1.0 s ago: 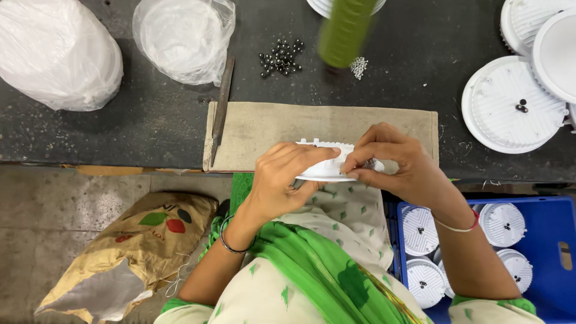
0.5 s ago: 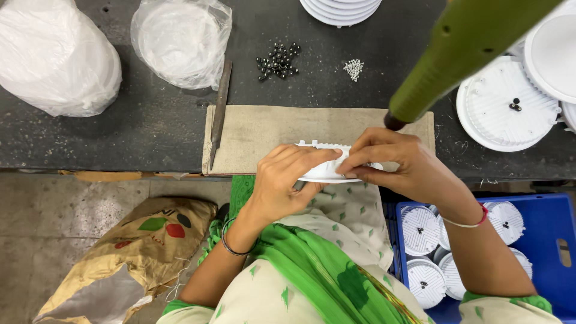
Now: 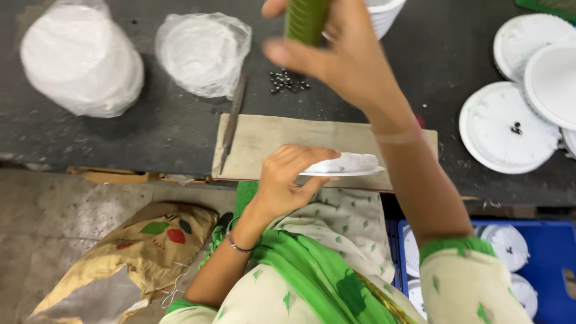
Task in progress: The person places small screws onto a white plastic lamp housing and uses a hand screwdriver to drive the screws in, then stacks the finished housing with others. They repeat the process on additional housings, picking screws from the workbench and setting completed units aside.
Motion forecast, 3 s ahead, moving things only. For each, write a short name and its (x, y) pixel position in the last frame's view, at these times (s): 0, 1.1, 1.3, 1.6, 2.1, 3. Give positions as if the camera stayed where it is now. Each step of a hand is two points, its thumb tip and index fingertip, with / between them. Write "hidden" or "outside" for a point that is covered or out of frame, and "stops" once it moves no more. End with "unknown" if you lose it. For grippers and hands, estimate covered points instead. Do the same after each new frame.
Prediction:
white round plastic lamp housing: (337, 165) (334, 161) (333, 161) (342, 159) (336, 151) (346, 175)
green electric screwdriver: (306, 20) (488, 94) (486, 93) (516, 85) (492, 82) outside
left hand: (327, 177)/(331, 155) (327, 171)/(336, 155) (326, 172)/(337, 155) (333, 171)/(342, 152) (341, 161)/(330, 117) (323, 187)/(345, 180)
right hand: (279, 51)/(296, 18) (444, 84)/(432, 113) (440, 85)/(429, 114) (443, 84)/(436, 113) (418, 78)/(426, 97) (387, 143)/(372, 142)

